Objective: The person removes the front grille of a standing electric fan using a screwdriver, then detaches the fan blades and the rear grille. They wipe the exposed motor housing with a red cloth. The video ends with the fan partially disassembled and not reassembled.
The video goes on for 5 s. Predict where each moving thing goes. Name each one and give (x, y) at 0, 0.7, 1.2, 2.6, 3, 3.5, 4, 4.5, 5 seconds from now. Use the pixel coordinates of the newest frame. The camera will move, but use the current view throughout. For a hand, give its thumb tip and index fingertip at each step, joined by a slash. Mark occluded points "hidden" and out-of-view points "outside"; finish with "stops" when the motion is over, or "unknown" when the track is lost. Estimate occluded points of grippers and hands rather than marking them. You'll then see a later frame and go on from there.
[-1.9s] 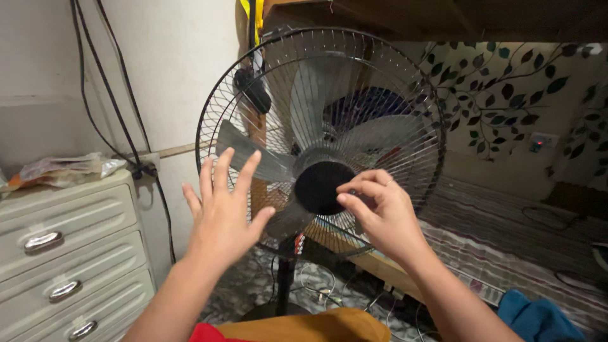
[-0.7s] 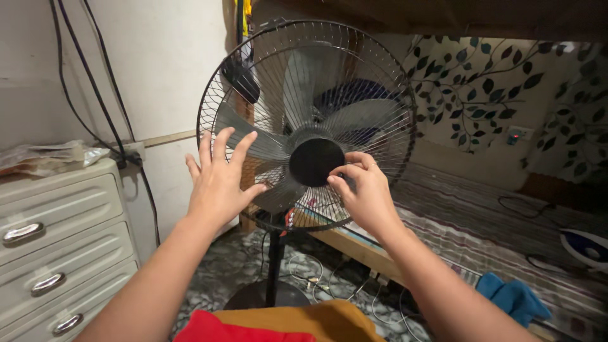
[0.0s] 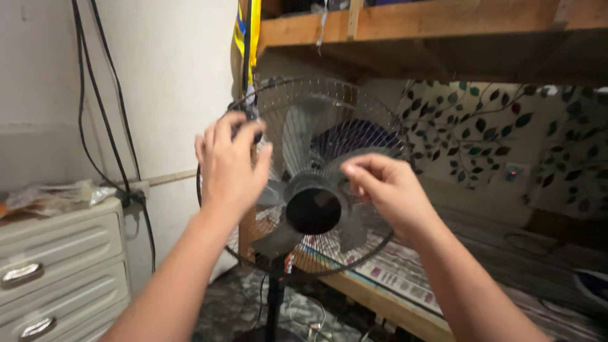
small black-handled screwdriver: hidden (326, 86) (318, 71) (317, 68) (318, 67) (316, 67) (320, 71) (319, 72) (316, 62)
left hand: (267, 151)/(261, 132) (275, 77)/(273, 76) (276, 77)/(275, 75) (280, 83)/(279, 77) (283, 86)/(281, 79) (296, 75)/(293, 76) (305, 81)/(290, 72) (293, 74)/(292, 77) (293, 74)/(291, 74)
right hand: (349, 170)/(344, 172) (344, 83)/(342, 78) (333, 67)/(333, 61) (333, 72)/(330, 64) (338, 73)/(331, 71) (327, 59)/(321, 49) (330, 73)/(327, 65) (331, 62)/(331, 60) (333, 57)/(337, 65)

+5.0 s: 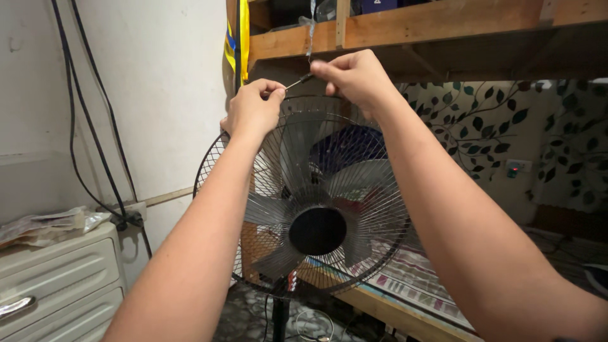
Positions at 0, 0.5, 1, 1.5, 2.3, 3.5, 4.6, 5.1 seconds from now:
right hand: (322, 73)/(326, 81) (319, 76)/(317, 69) (323, 69)/(332, 81) (323, 79)/(327, 81) (326, 73)/(331, 87) (323, 71)/(324, 68) (327, 69)/(333, 78) (330, 70)/(335, 78)

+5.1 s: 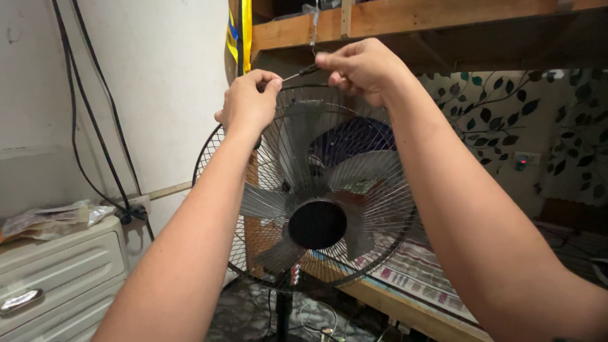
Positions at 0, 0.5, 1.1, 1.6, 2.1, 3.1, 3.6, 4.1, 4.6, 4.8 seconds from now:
right hand: (324, 61)/(329, 69) (325, 57)/(335, 79) (322, 61)/(333, 77) (321, 58)/(332, 80) (322, 59)/(332, 80) (322, 57)/(331, 75) (318, 57)/(328, 77) (311, 64)/(318, 71) (315, 52)/(324, 77) (310, 60)/(313, 64)

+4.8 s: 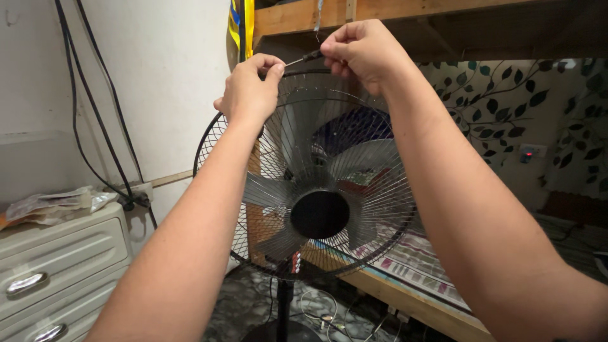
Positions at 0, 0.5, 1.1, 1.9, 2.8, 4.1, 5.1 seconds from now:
front wire grille with round center cap: (319, 209) (319, 209) (319, 209) (319, 209) (319, 209) (320, 210) (325, 228)
small black-handled screwdriver: (307, 57) (306, 57) (306, 59) (304, 56) (316, 57) hidden (353, 108)
left hand: (281, 67)/(279, 69) (280, 67)/(278, 70) (278, 68)/(276, 70) (277, 66)/(276, 69) (277, 66)/(275, 67) (273, 82)/(268, 62) (242, 86)/(246, 89)
right hand: (321, 44)/(325, 49) (323, 39)/(328, 54) (322, 47)/(325, 54) (321, 48)/(321, 44) (332, 49)/(333, 46) (331, 105)/(345, 105) (339, 108)/(354, 102)

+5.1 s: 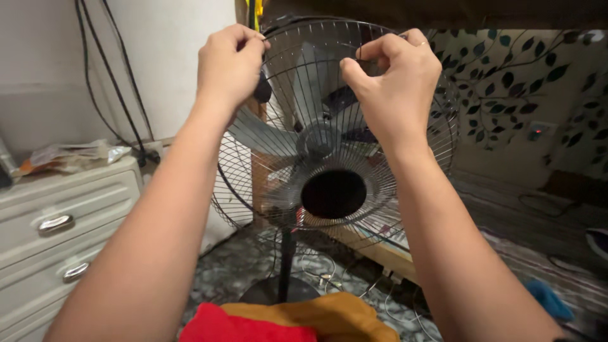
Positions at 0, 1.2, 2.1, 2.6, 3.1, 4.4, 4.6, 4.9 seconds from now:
front wire grille with round center cap: (333, 182) (286, 246) (258, 308) (257, 319) (266, 310) (277, 308) (288, 305) (288, 305)
small black-handled screwdriver: (366, 65) (341, 133) (302, 264) hidden hidden hidden hidden hidden
left hand: (257, 42)/(261, 46) (260, 124)/(264, 124) (253, 262)/(257, 263) (252, 287)/(255, 277) (248, 304)/(239, 276) (256, 304)/(247, 283) (257, 302)/(247, 286) (264, 283)/(256, 267)
right hand: (352, 64)/(367, 58) (342, 148)/(331, 130) (299, 279)/(296, 260) (289, 293)/(294, 294) (293, 285)/(293, 286) (299, 286)/(301, 292) (299, 284)/(296, 288) (316, 283)/(314, 278)

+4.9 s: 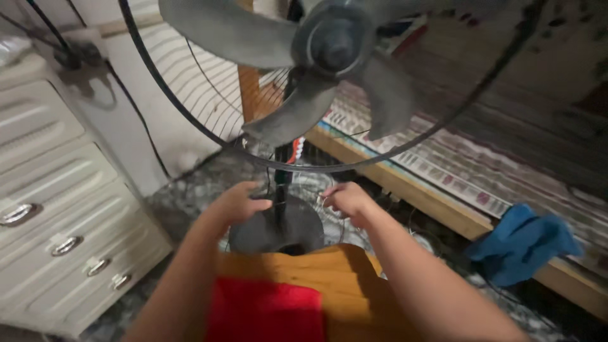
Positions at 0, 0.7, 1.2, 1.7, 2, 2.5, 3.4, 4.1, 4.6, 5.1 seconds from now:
small black-handled screwdriver: hidden hidden hidden hidden hidden hidden hidden (303, 195) (310, 129) (298, 13)
black grille rim ring: (331, 33) (336, 4) (350, 3) outside (345, 57) (292, 186) (280, 248) (287, 242) stops
left hand: (268, 203)/(259, 185) (163, 5)/outside (165, 16)/outside (167, 15)/outside (181, 42)/(180, 5) (200, 152)/(211, 130) (263, 215)/(272, 205) (276, 197)/(277, 191) (297, 127)/(300, 140) (306, 31)/(301, 23)
right hand: (326, 203)/(325, 198) (405, 143)/(398, 152) (414, 139)/(423, 133) (432, 145)/(440, 140) (412, 172)/(420, 166) (369, 238)/(377, 240) (355, 249)/(354, 249) (322, 203)/(313, 195) (329, 95)/(326, 97) (360, 13)/(332, 46)

